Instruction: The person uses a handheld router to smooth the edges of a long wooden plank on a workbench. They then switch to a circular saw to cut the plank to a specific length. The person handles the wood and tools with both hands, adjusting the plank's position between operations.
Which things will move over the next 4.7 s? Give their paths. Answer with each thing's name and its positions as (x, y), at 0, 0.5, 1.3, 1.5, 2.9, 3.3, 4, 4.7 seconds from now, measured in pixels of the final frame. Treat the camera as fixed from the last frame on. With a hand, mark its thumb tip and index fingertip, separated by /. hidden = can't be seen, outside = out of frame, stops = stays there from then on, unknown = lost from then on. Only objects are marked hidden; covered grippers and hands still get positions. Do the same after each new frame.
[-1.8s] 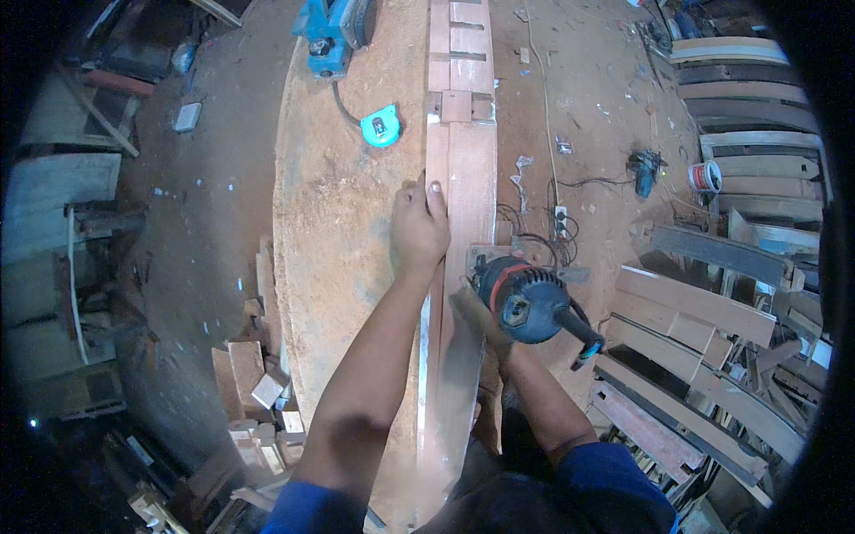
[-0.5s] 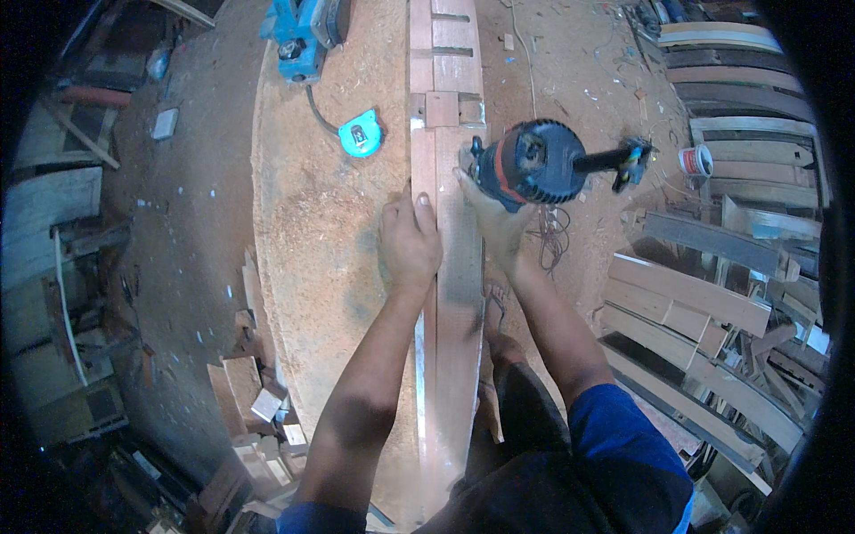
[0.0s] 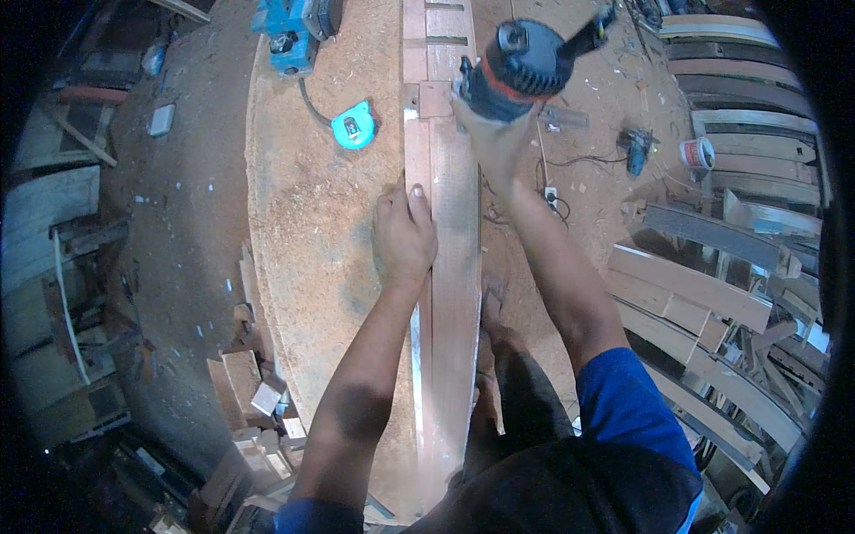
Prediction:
handheld router with orange band: (514, 69) (495, 14) (488, 426) (493, 418) (514, 326) (517, 291) (507, 191) (477, 478)
left hand: (420, 192)/(407, 179) (418, 193)/(407, 179) (423, 338)/(413, 313) (424, 334)/(416, 307) (422, 336)/(411, 309) (423, 335)/(409, 312) (422, 337)/(412, 310) (431, 423)/(410, 402)
right hand: (452, 93)/(493, 71) (442, 34)/(501, 10) (461, 414)/(476, 395) (459, 405)/(472, 388) (453, 329)/(474, 305) (458, 301)/(472, 275) (454, 201)/(513, 172) (460, 482)/(471, 447)

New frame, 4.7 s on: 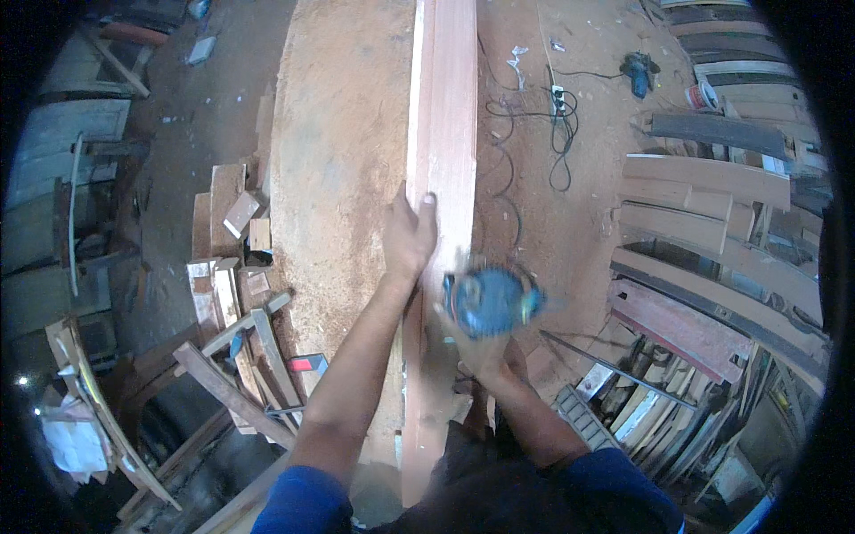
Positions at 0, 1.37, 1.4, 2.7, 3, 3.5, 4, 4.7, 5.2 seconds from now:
handheld router with orange band: (490, 302) (518, 187) (518, 183) (491, 308) (451, 443) (493, 412) (489, 372) (489, 287) (488, 422)
left hand: (428, 193)/(405, 177) (436, 198)/(405, 184) (436, 198)/(405, 185) (429, 249)/(390, 222) (428, 333)/(401, 306) (432, 325)/(403, 300) (430, 327)/(406, 300) (427, 329)/(402, 304) (424, 320)/(399, 292)
right hand: (466, 287)/(482, 256) (449, 193)/(477, 159) (448, 189)/(477, 155) (444, 339)/(491, 311) (427, 441)/(452, 408) (464, 398)/(472, 378) (437, 365)/(455, 359) (435, 290)/(489, 271) (443, 268)/(502, 244)

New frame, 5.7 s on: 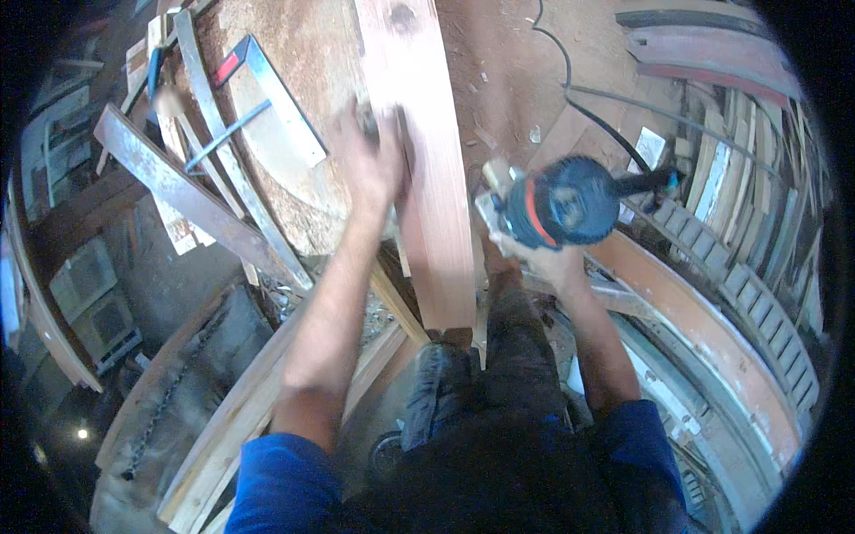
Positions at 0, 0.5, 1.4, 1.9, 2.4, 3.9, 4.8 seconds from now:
handheld router with orange band: (554, 207) (508, 367) (489, 357) (493, 342) (490, 310) (520, 219) (527, 94)
left hand: (394, 113)/(346, 100) (434, 178)/(377, 147) (430, 175)/(380, 145) (428, 179)/(388, 157) (432, 205)/(413, 171) (400, 16)/outside (398, 15)/outside
right hand: (494, 243)/(526, 190) (482, 353)/(505, 330) (477, 320)/(496, 304) (470, 309)/(495, 291) (445, 292)/(490, 262) (470, 185)/(477, 158) (440, 90)/(447, 77)

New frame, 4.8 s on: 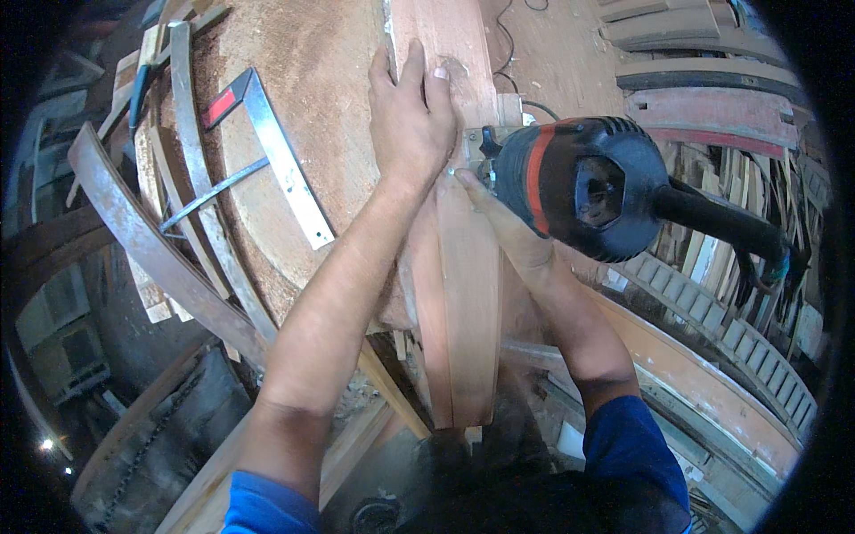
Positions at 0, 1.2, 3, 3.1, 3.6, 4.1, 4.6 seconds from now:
handheld router with orange band: (572, 184) (515, 1) (806, 214) (794, 215) (767, 201) (747, 203) hidden
left hand: (442, 72)/(414, 45) (429, 78)/(408, 51) (512, 90)/(489, 80) (500, 128)/(481, 125) (475, 64)/(450, 82) (627, 129)/(590, 134) (539, 190)/(452, 190)
right hand: (475, 172)/(482, 156) (441, 11)/outside (767, 256)/(781, 227) (772, 266)/(784, 237) (763, 227)/(761, 211) (740, 194)/(741, 188) (777, 161)/(754, 120)

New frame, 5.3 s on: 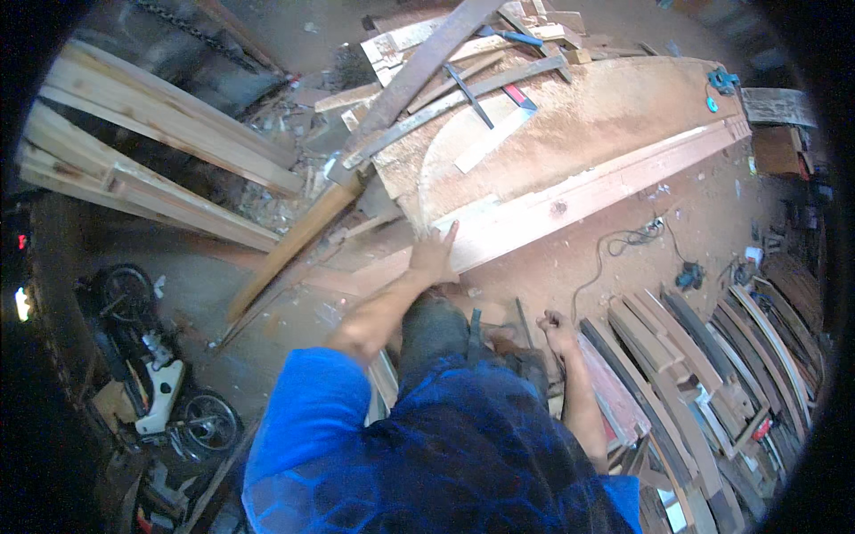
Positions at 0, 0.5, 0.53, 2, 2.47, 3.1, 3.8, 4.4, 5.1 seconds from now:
long pinkish notched plank: (594, 191) (583, 228) (584, 226) (579, 190) (732, 136) stops
tapered yellowish wooden board: (297, 242) (297, 242) (297, 242) (297, 242) (297, 242) (302, 248) (288, 284) (460, 265) (661, 226)
left hand: (456, 280)/(454, 224) (413, 339)/(418, 299) (408, 343)/(413, 293) (462, 250)/(452, 234) (331, 231)/(335, 230) (306, 247)/(316, 250) (259, 295)/(268, 280) (397, 286)/(402, 272) (625, 224)/(614, 224)
right hand: (540, 317)/(547, 309) (605, 250)/(593, 251) (614, 245)/(599, 246) (562, 266)/(560, 271) (551, 310)/(552, 315) (437, 285)/(444, 278) (323, 255)/(334, 244) (637, 216)/(635, 225) (731, 205)/(723, 203)

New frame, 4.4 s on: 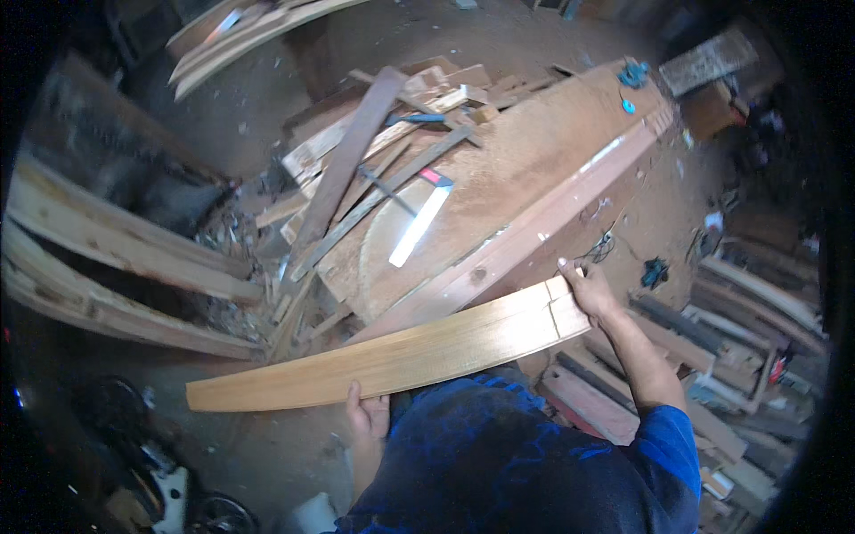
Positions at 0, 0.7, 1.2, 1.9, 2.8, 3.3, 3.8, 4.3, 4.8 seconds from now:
tapered yellowish wooden board: (401, 358) (570, 265) (567, 229) (619, 177) (587, 165) (593, 154) (598, 134) (574, 126) (612, 160)
teal circular saw: (655, 272) (655, 272) (655, 272) (655, 272) (655, 272) (655, 272) (645, 287) (664, 273) (702, 200)
left hand: (355, 383)/(358, 369) (549, 275)/(543, 274) (585, 211)/(579, 215) (623, 206)/(597, 198) (591, 198)/(591, 160) (614, 141)/(607, 124) (624, 110)/(606, 98) (602, 122)/(585, 118) (638, 157)/(625, 136)
right hand: (560, 263)/(563, 268) (664, 203)/(657, 203) (653, 133)/(647, 136) (646, 132)/(642, 137) (648, 305)/(645, 312) (663, 266)/(660, 272) (635, 272)/(634, 275) (670, 268)/(671, 270) (707, 200)/(706, 199)

